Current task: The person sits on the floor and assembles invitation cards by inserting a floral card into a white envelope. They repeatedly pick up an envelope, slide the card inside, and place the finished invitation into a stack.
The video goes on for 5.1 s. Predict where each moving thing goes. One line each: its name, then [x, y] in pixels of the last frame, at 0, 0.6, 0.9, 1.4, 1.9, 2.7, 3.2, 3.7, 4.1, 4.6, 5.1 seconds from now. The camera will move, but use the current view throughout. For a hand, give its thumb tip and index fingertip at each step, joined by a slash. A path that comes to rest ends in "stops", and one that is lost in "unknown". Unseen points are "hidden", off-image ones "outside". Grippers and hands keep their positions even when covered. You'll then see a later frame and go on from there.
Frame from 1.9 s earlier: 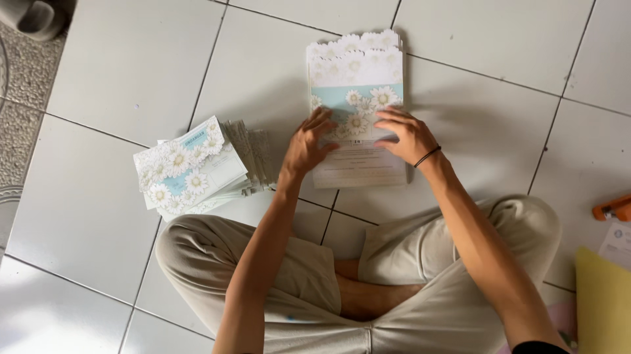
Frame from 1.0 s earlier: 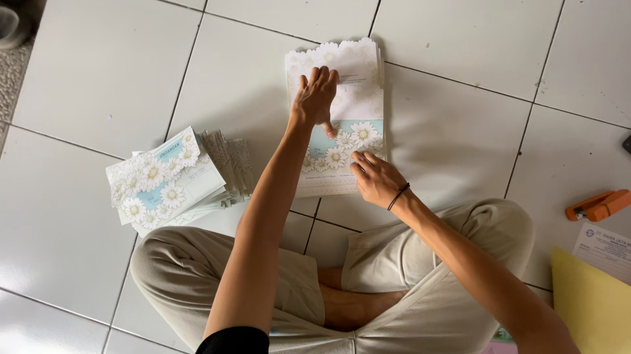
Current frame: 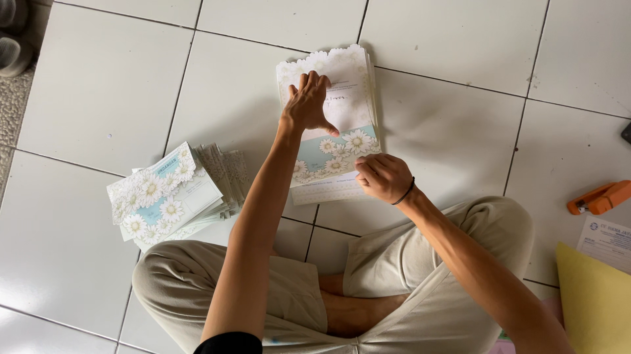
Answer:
daisy-print invitation card: [331, 136] [331, 142] [331, 140] [330, 144] [330, 151] [330, 157] [328, 162] [330, 163] [330, 160] [333, 162] [333, 164]
left hand: [340, 145]/[330, 95] [347, 144]/[332, 105] [351, 143]/[342, 103] [352, 132]/[348, 97] [326, 144]/[325, 127] [334, 166]/[339, 137] [336, 183]/[338, 140] [333, 181]/[316, 143] [332, 177]/[307, 146] [355, 176]/[345, 138] [316, 177]/[301, 140]
right hand: [367, 174]/[366, 182] [358, 182]/[352, 173] [359, 182]/[352, 170] [356, 187]/[351, 169] [357, 183]/[351, 170] [327, 211]/[334, 172] [350, 140]/[355, 135] [338, 137]/[352, 129] [330, 142]/[354, 131] [347, 143]/[367, 139] [345, 145]/[367, 138]

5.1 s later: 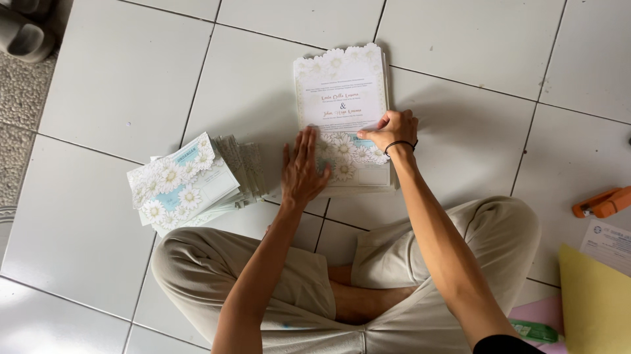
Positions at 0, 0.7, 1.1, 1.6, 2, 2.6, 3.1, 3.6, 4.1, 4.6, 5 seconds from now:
daisy-print invitation card: [346, 159] [347, 159] [349, 159] [338, 127] [188, 175] stops
daisy-print invitation card: [342, 107] [342, 107] [342, 107] [342, 107] [342, 107] [342, 107] [346, 120] [344, 119] [343, 112] [341, 106] [341, 103]
left hand: [329, 171]/[317, 134] [323, 169]/[310, 135] [321, 163]/[306, 132] [280, 169]/[273, 152] [299, 166]/[286, 152] [337, 174]/[306, 144] [351, 192]/[354, 169] [322, 179]/[325, 170] [321, 148]/[307, 150] [341, 145]/[299, 125] [350, 150]/[296, 125]
right hand: [359, 141]/[381, 135] [391, 137]/[390, 127] [380, 143]/[387, 128] [374, 106]/[387, 93] [199, 141]/[211, 127] [361, 182]/[354, 166] [361, 187]/[364, 179] [385, 177]/[382, 173] [377, 148]/[390, 142] [377, 137]/[390, 124] [351, 149]/[393, 118]

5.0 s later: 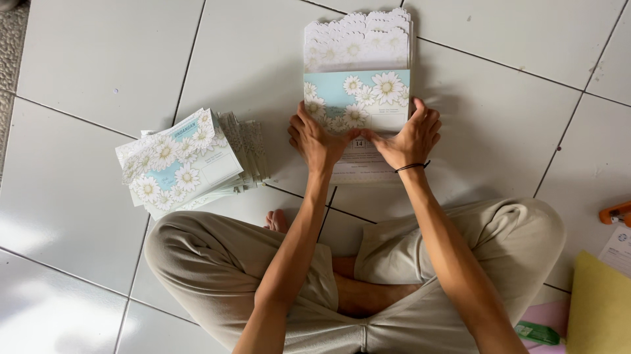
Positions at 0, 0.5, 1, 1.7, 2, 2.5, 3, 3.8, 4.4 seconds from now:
daisy-print invitation card: [357, 83] [359, 81] [363, 83] [361, 87] [362, 85] [365, 98] [368, 115] stops
left hand: [363, 138]/[305, 107] [360, 138]/[309, 109] [354, 138]/[311, 107] [324, 143]/[311, 128] [324, 142]/[307, 118] [349, 157]/[347, 125] [370, 126]/[374, 63] [377, 128]/[370, 77] [392, 126]/[382, 75]
right hand: [364, 138]/[416, 106] [356, 142]/[417, 103] [377, 141]/[422, 100] [415, 140]/[422, 103] [403, 146]/[412, 105] [401, 148]/[393, 144] [406, 167]/[404, 175] [402, 175]/[401, 170] [391, 179]/[388, 165]

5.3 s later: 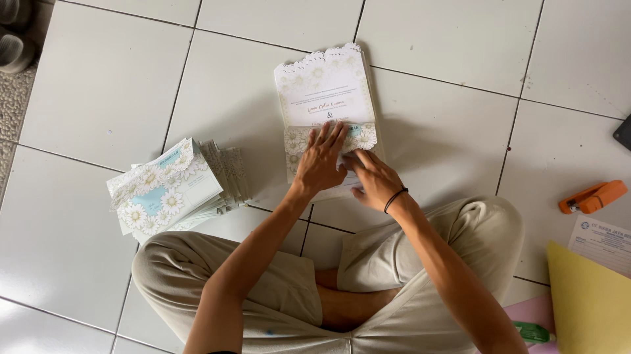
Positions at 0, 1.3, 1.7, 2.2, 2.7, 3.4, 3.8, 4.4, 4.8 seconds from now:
daisy-print invitation card: [330, 153] [337, 154] [335, 152] [339, 155] [338, 156] [337, 154] [319, 133] [160, 192] [164, 187]
left hand: [342, 174]/[348, 132] [315, 152]/[306, 134] [345, 163]/[334, 136] [308, 168]/[297, 136] [314, 165]/[303, 135] [362, 170]/[352, 132] [355, 207]/[341, 169] [352, 206]/[356, 179] [353, 199]/[350, 177]
right hand: [355, 194]/[350, 170] [359, 136]/[372, 128] [348, 135]/[376, 116] [367, 129]/[374, 116] [376, 128]/[375, 114] [367, 133]/[380, 118] [361, 105]/[371, 100] [169, 152]/[178, 136] [312, 155]/[314, 142]

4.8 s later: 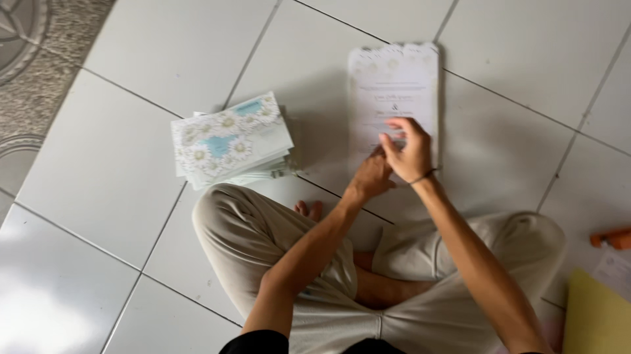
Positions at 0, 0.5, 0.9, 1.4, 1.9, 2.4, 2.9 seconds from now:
left hand: [398, 193]/[400, 171] [398, 189]/[407, 175] [395, 176]/[398, 176] [393, 173]/[396, 174] [350, 174]/[362, 160] [376, 151]/[358, 137] [374, 141]/[342, 119]
right hand: [382, 139]/[387, 128] [423, 166]/[425, 156] [425, 161]/[425, 158] [431, 173]/[428, 164] [430, 177]/[427, 171] [421, 156]/[433, 158] [418, 141]/[438, 131]

